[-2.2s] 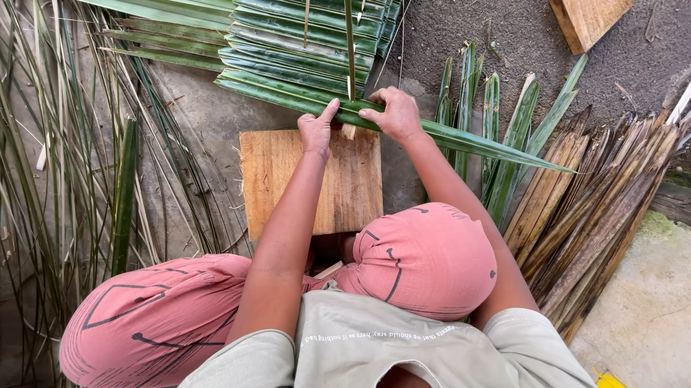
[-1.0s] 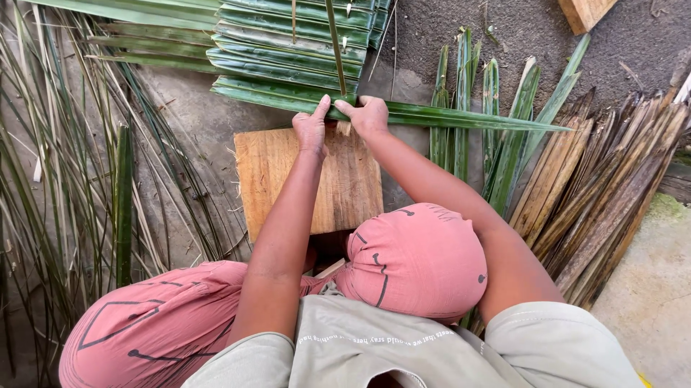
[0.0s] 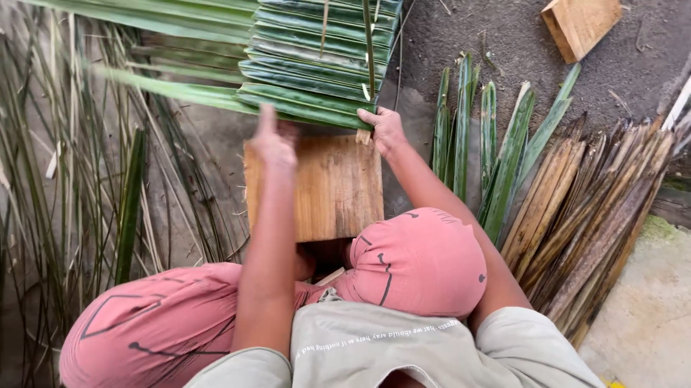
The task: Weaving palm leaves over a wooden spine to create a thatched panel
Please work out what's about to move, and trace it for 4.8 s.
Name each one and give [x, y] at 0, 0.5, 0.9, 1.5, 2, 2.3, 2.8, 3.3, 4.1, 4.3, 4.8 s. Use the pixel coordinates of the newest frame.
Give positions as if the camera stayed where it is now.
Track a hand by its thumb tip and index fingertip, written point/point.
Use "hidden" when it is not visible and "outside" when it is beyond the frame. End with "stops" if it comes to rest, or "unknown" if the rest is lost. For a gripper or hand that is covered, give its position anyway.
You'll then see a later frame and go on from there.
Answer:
bright green palm leaf: [292, 105] [289, 96] [302, 93] [301, 93] [313, 85] [315, 81] [316, 82] [319, 78] [313, 81] [313, 76] [325, 74]
left hand: [264, 97]/[270, 110] [368, 97]/[348, 95] [368, 93]/[352, 100] [365, 97]/[351, 103] [364, 91]/[353, 96] [356, 90]/[357, 93] [356, 86]/[358, 90] stops
right hand: [357, 110]/[361, 108] [372, 101]/[376, 99] [384, 89]/[379, 93] [382, 94]/[380, 101] [387, 102]/[381, 106] [386, 95]/[379, 97] [386, 93]/[380, 88] [379, 92]/[375, 86] [387, 88]/[387, 88] [386, 94]/[378, 99] [391, 89]/[387, 85]

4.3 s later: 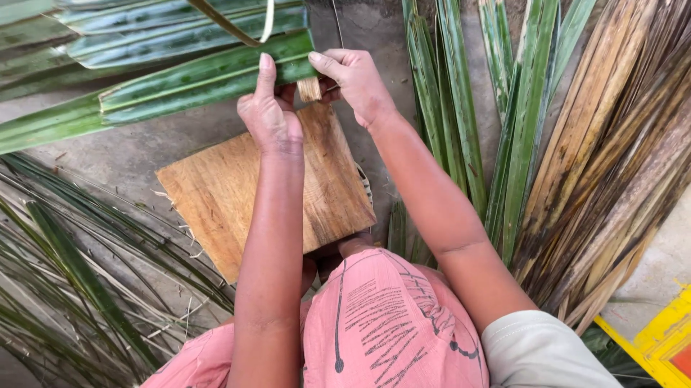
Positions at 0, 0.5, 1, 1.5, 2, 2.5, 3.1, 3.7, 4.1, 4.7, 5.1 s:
bright green palm leaf: [184, 85] [193, 80] [184, 82] [187, 87] [194, 84] [198, 84] [182, 70] [185, 73] [188, 76] [174, 83] [175, 79]
dark green palm leaf: [529, 113] [529, 113] [529, 113] [529, 113] [529, 113] [529, 113] [529, 113] [529, 113] [529, 113] [529, 113] [543, 128]
left hand: [263, 61]/[271, 65] [263, 60]/[267, 62] [261, 61]/[263, 63] [263, 63]/[265, 68] [263, 61]/[268, 69] [256, 65]/[259, 78] [253, 48]/[253, 62] [265, 55]/[262, 55] [271, 53]/[267, 49] [262, 43]/[251, 42] [257, 38]/[258, 48]
right hand: [315, 58]/[306, 69] [317, 54]/[311, 41] [319, 27]/[291, 29] [324, 27]/[305, 34] [332, 27]/[316, 33] [313, 72]/[306, 66] [310, 49]/[301, 57] [288, 29]/[281, 24] [293, 33]/[295, 27] [371, 95]/[385, 69] [525, 137]/[562, 127]

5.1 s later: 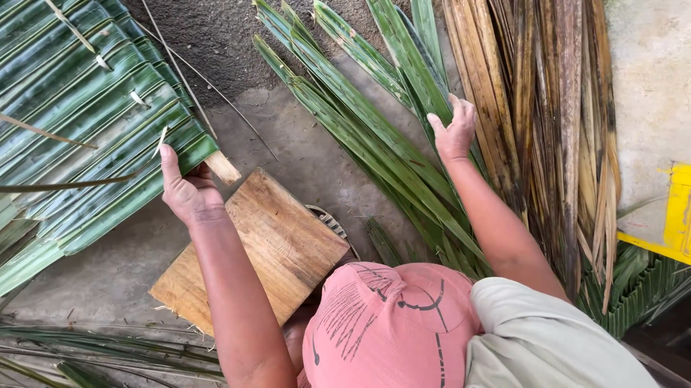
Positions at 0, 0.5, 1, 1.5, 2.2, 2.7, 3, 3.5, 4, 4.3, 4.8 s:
dark green palm leaf: [434, 102] [448, 64] [270, 210] [254, 145] [234, 149] [233, 150] [232, 150] [242, 141] [241, 145] [232, 151] [196, 176]
left hand: [162, 150]/[171, 156] [168, 171]/[192, 166] [254, 203]/[249, 185] [226, 191]/[215, 174] [199, 167]/[192, 170] [206, 165]/[192, 167] [208, 160]/[196, 163] [214, 159]/[207, 164] [214, 161]/[213, 166] [211, 159]/[216, 165] [148, 207]/[169, 188]
right hand: [428, 115]/[449, 94] [468, 87]/[469, 75] [281, 181]/[268, 193] [254, 139]/[251, 141] [234, 143]/[234, 143] [238, 140]/[233, 140] [241, 138]/[228, 138] [243, 161]/[245, 143] [221, 163]/[242, 156] [217, 157]/[225, 153] [213, 157]/[221, 153]

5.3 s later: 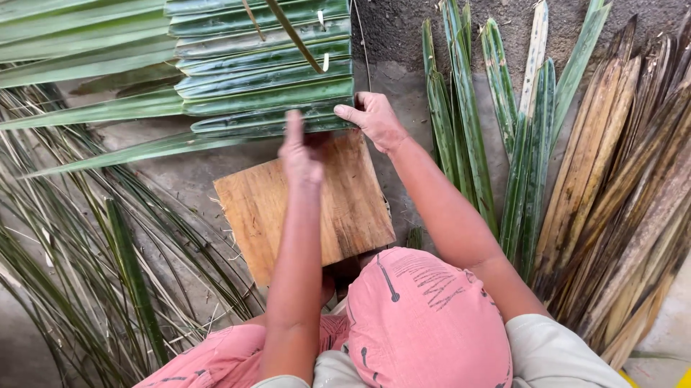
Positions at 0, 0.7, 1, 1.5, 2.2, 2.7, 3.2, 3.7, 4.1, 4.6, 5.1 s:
bright green palm leaf: [250, 99] [261, 117] [260, 111] [258, 110] [260, 109] [260, 110] [251, 110] [251, 109] [248, 109] [246, 105] [242, 105]
thin binding strip: [293, 32] [293, 32] [293, 32] [293, 32] [293, 32] [293, 32] [298, 31] [292, 36] [307, 28] [286, 36] [284, 34]
left hand: [291, 113]/[301, 121] [324, 110]/[321, 123] [328, 110]/[323, 122] [332, 100]/[324, 119] [339, 106]/[326, 116] [346, 101]/[332, 116] [335, 108]/[333, 113] [320, 92]/[323, 105] [313, 92]/[309, 101] [305, 81]/[307, 87] [314, 80]/[313, 93]
right hand: [332, 108]/[338, 107] [360, 96]/[358, 101] [353, 128]/[353, 128] [359, 117]/[355, 121] [357, 108]/[360, 110] [358, 109]/[363, 111] [322, 87]/[328, 85] [326, 83]/[335, 89] [334, 76]/[337, 72] [320, 75]/[323, 65] [320, 81]/[322, 70]

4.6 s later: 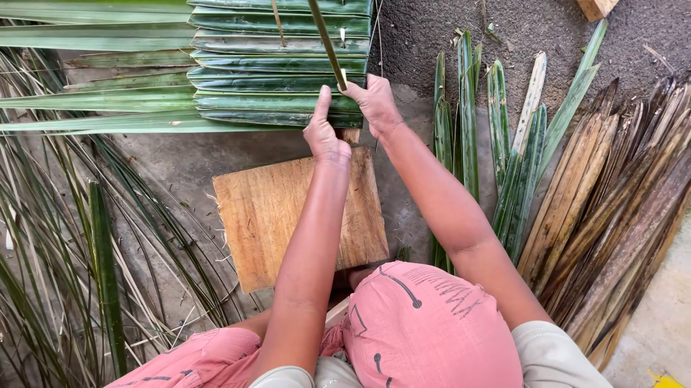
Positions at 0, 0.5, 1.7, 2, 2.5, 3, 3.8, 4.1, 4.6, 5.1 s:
thin binding strip: [326, 41] [326, 39] outside [633, 2] [543, 39] [419, 166] [294, 280] [305, 28] [167, 66] [151, 18]
thatched palm panel on wooden spine: [278, 54] [278, 54] [278, 46] [278, 45] [279, 46] [281, 49] [278, 51] [281, 48] [267, 38] [264, 32]
left hand: [324, 88]/[322, 94] [333, 88]/[328, 101] [323, 93]/[326, 100] [323, 93]/[329, 97] [326, 91]/[332, 95] [328, 93]/[335, 102] [333, 94]/[334, 94] [332, 92]/[334, 93] [326, 83]/[312, 84] [323, 80]/[313, 96]
right hand: [338, 85]/[341, 76] [337, 90]/[339, 80] [381, 11]/[380, 7] [350, 81]/[354, 78] [348, 81]/[349, 78] [348, 85]/[347, 82] [342, 88]/[342, 83] [345, 85]/[346, 82] [343, 92]/[347, 79] [333, 103]/[335, 99]

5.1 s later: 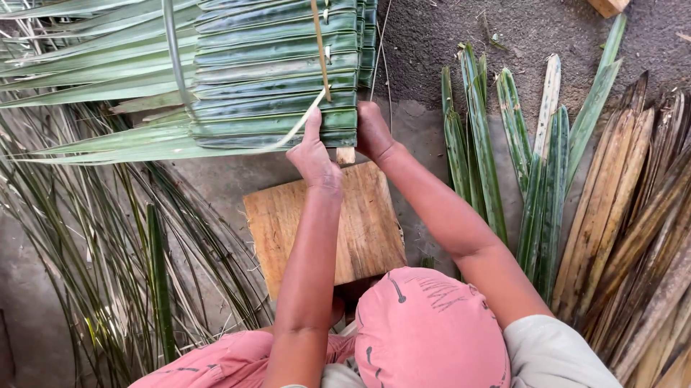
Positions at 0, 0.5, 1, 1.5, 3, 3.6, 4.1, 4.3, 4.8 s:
bright green palm leaf: [257, 127] [254, 127] [254, 126] [254, 124] [265, 126] [266, 130] [272, 122] [269, 122] [272, 129]
dark green palm leaf: [259, 141] [256, 141] [254, 141] [256, 138] [266, 137] [268, 140] [274, 133] [270, 132] [272, 140]
thin binding strip: [178, 70] [255, 193] [252, 180] [272, 207] [324, 316] [342, 97] [356, 48] [346, 139] [392, 53]
thatched palm panel on wooden spine: [273, 70] [271, 68] [271, 72] [271, 72] [271, 52] [273, 63] [284, 56] [282, 57] [284, 65]
left hand: [316, 104]/[312, 119] [327, 96]/[313, 122] [325, 96]/[308, 126] [325, 103]/[317, 119] [328, 111]/[334, 132] [328, 103]/[331, 118] [336, 105]/[343, 129] [336, 104]/[343, 131] [340, 106]/[338, 118]
right hand: [335, 124]/[337, 120] [345, 108]/[336, 115] [341, 113]/[339, 122] [344, 119]/[347, 128] [372, 348]/[378, 356] [366, 124]/[364, 108] [337, 146]/[330, 152] [346, 198]/[340, 207] [346, 174]/[350, 143]

